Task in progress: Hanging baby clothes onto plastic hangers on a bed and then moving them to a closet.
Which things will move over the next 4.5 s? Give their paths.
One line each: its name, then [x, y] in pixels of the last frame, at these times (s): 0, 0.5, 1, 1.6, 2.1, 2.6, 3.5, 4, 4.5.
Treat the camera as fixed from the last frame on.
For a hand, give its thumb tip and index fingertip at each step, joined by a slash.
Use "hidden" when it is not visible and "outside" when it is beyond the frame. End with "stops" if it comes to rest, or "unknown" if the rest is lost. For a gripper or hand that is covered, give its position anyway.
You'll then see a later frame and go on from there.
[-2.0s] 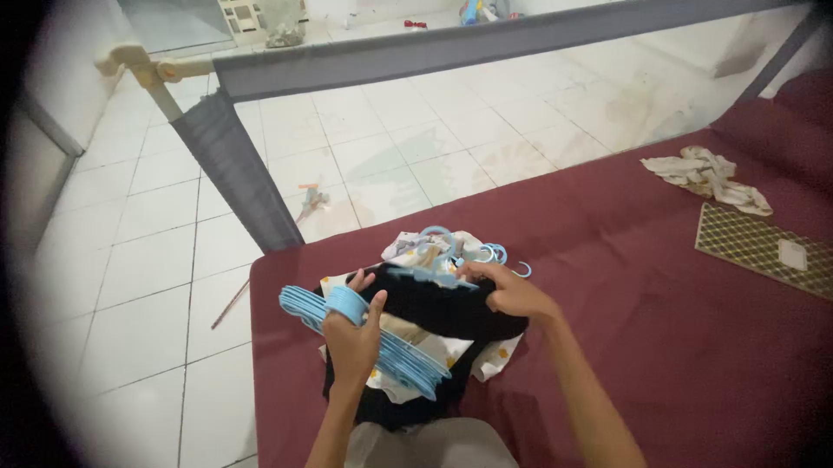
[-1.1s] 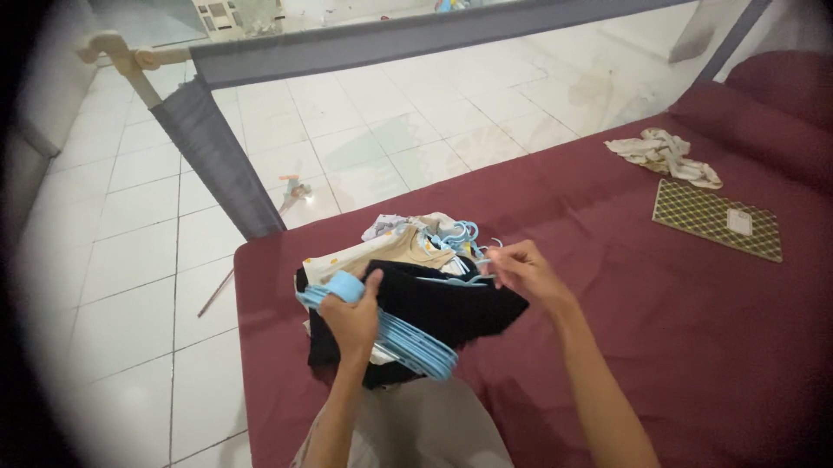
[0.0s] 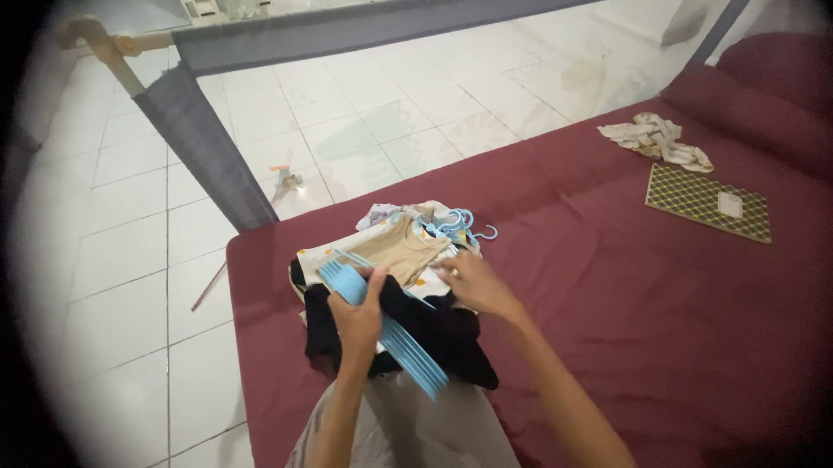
bunch of blue hangers: [383, 328] [369, 316] [464, 309] [554, 382] [377, 313] [347, 314] [340, 299] [385, 311] [414, 316]
black baby shorts: [440, 335] [441, 326] [712, 388] outside hidden hidden hidden hidden hidden
beige baby tank top: [397, 252] [397, 252] [397, 252] [397, 252] [397, 252] [356, 214] [375, 150] [496, 270] [492, 268]
blue plastic hanger: hidden hidden hidden hidden [450, 235] [443, 235] [442, 227] [443, 230] [405, 264]
left hand: [384, 269]/[377, 273] [362, 262]/[358, 263] [468, 260]/[482, 266] [582, 349]/[594, 318] [391, 287]/[399, 270] [350, 282]/[366, 284] [357, 256]/[351, 249] [366, 262]/[374, 254] [428, 257]/[425, 246]
right hand: [437, 271]/[434, 273] [471, 321]/[434, 293] [782, 401]/[761, 353] [698, 426]/[742, 409] [451, 261]/[450, 256] [431, 249]/[437, 247] [480, 232]/[474, 226] [488, 247]/[485, 237] [433, 286]/[424, 274]

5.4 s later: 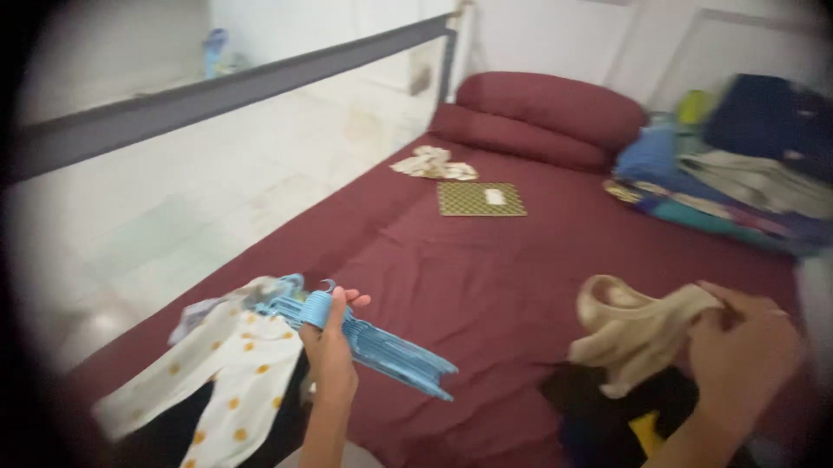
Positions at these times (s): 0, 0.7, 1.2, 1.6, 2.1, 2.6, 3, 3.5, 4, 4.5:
bunch of blue hangers: [364, 343] [285, 383] [167, 455] [148, 464] [142, 451] [177, 458] [200, 460] outside [205, 446] outside
white pants with orange dots: [241, 371] [241, 371] [241, 371] [213, 373] [162, 343] [237, 372] [245, 373] [234, 412] [242, 426] [242, 426]
blue plastic hanger: hidden hidden [288, 310] [280, 308] [221, 310] [274, 319] [284, 340] [316, 238] [211, 374] hidden
left hand: [340, 291]/[349, 295] [261, 327]/[282, 338] [137, 400]/[165, 402] [133, 407]/[161, 411] [121, 399]/[110, 377] [216, 367]/[186, 423] [187, 382]/[187, 388] [134, 408]/[139, 401] [189, 396]/[185, 378] [132, 435]/[161, 414]
right hand: [718, 314]/[707, 282] [313, 333]/[314, 332] [313, 329]/[315, 330] [284, 326]/[290, 323] [259, 307]/[255, 300] [299, 325]/[283, 305] [291, 311]/[315, 323] [378, 236]/[369, 255] [210, 344]/[221, 364] [200, 375]/[217, 383]

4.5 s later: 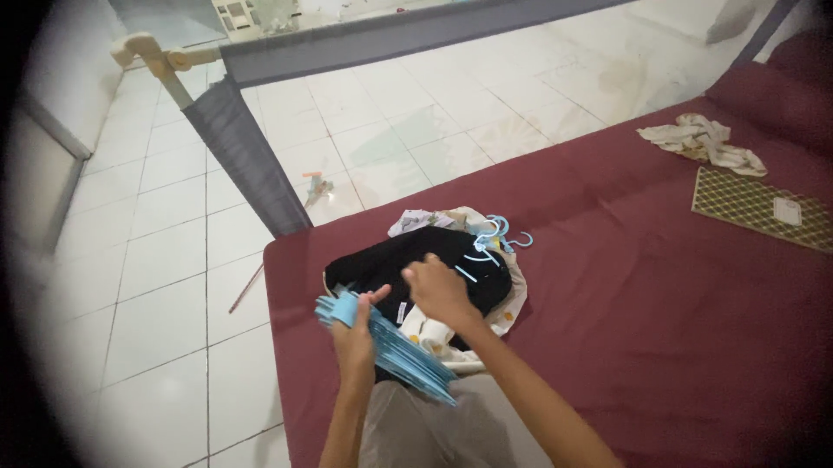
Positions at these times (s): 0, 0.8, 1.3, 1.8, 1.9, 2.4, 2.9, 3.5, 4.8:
bunch of blue hangers: [387, 346] [447, 332] [641, 410] [480, 332] [445, 320] [384, 323] [367, 315] [354, 305] [365, 329]
white pants with orange dots: [432, 335] [529, 296] outside hidden hidden hidden hidden hidden hidden
black baby jacket: [404, 276] [404, 276] [404, 276] [404, 276] [404, 276] [404, 276] [413, 243] [530, 244] [443, 317]
blue plastic hanger: [479, 259] [479, 259] [479, 259] [479, 259] [479, 259] [470, 256] [442, 220] [514, 218] [506, 244]
left hand: [362, 295]/[380, 289] [470, 297]/[467, 293] [659, 352]/[661, 349] [493, 300]/[495, 297] [455, 287]/[460, 288] [379, 286]/[387, 287] [367, 275]/[369, 275] [408, 254]/[381, 259] [366, 272]/[369, 271]
right hand: [407, 270]/[414, 282] [526, 293]/[540, 274] outside [516, 308]/[531, 297] [483, 292]/[493, 281] [482, 269]/[488, 262] [446, 234]/[452, 233] [507, 227]/[512, 227] [536, 180]/[507, 213]

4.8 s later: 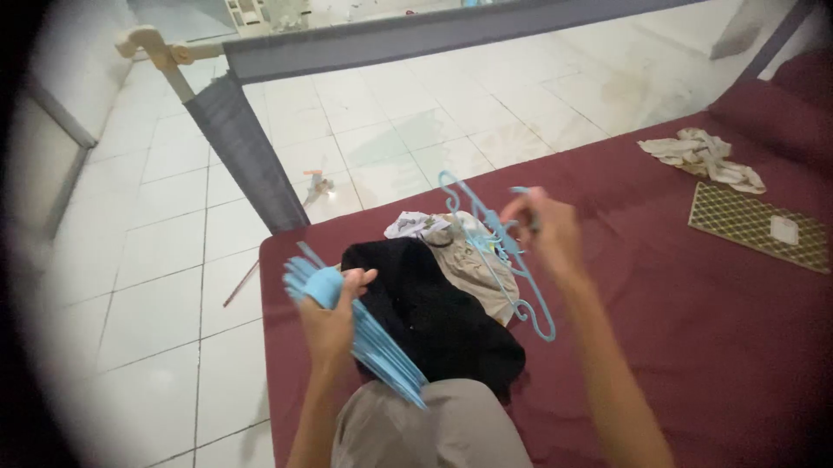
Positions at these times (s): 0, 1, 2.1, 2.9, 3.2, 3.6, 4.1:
bunch of blue hangers: [357, 328] [327, 346] [483, 340] [530, 375] [416, 332] [364, 318] [369, 319]
black baby jacket: [429, 319] [418, 319] [658, 282] outside hidden hidden hidden
left hand: [360, 272]/[363, 270] [307, 301]/[305, 297] [493, 306]/[502, 287] [545, 327]/[562, 333] [425, 293]/[429, 290] [370, 291]/[375, 292] [372, 289]/[377, 290]
right hand: [532, 187]/[503, 219] [354, 276]/[354, 275] [730, 322]/[740, 297] [552, 327]/[574, 331] [483, 288]/[484, 285] [489, 277]/[495, 267] [469, 261]/[494, 262]

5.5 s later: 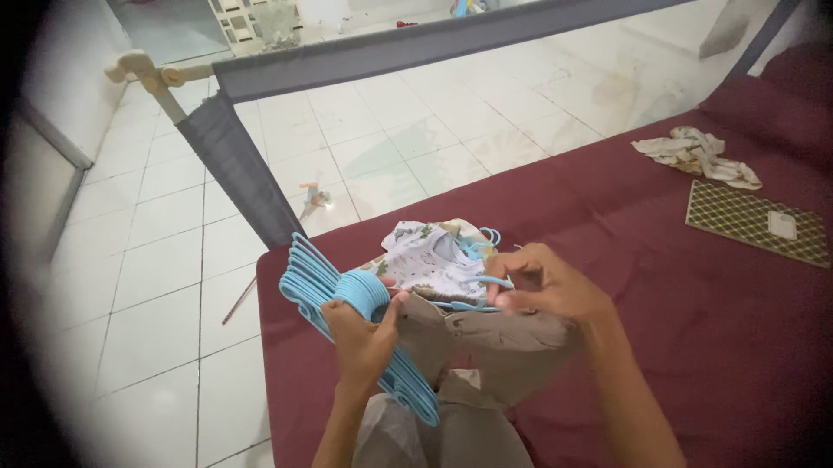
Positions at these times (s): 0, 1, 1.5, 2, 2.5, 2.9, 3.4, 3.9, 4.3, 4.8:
bunch of blue hangers: [357, 325] [336, 362] [383, 380] [403, 366] [403, 364] [405, 362] [405, 361] [403, 365] [404, 372] [405, 377]
khaki baby pants: [488, 348] [493, 337] [487, 347] [495, 342] [495, 337] [493, 328] stops
blue plastic hanger: [471, 304] [465, 296] [445, 321] [434, 306] stops
left hand: [404, 293]/[397, 289] [360, 306]/[367, 333] [429, 342]/[415, 348] [438, 324]/[425, 333] [443, 322]/[425, 330] [445, 325]/[425, 335] [444, 329]/[425, 339] [445, 339]/[425, 344] [441, 341]/[421, 353] [444, 334]/[422, 347]
right hand: [494, 301]/[496, 303] [469, 247]/[466, 254] [433, 286]/[437, 293] [453, 328]/[455, 324] [442, 329]/[451, 320] [444, 326]/[448, 322] [449, 323]/[448, 325] [443, 334]/[442, 334] [438, 341]/[441, 338] [447, 333]/[450, 334]

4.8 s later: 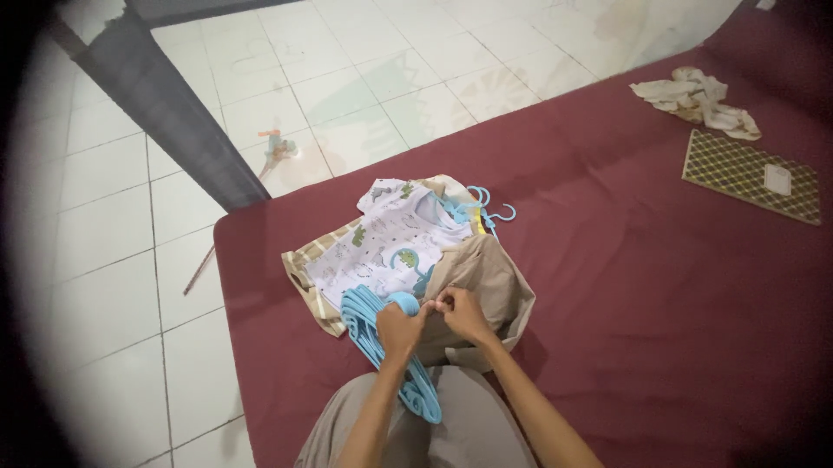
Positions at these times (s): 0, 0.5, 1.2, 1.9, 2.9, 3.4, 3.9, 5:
bunch of blue hangers: [389, 351] [393, 345] [398, 348] [390, 340] [392, 342] [371, 324] [383, 323] [390, 327]
left hand: [430, 305]/[407, 318] [434, 297]/[410, 307] [422, 303]/[415, 313] [423, 300]/[405, 313] [415, 298]/[404, 309] [398, 286]/[393, 303] [420, 286]/[403, 294] [423, 285]/[407, 299]
right hand: [433, 303]/[435, 303] [433, 299]/[435, 300] [431, 303]/[433, 302] [427, 297]/[425, 298] [438, 287]/[435, 280] [426, 282]/[427, 283] [430, 289]/[430, 290] [426, 293]/[427, 292]

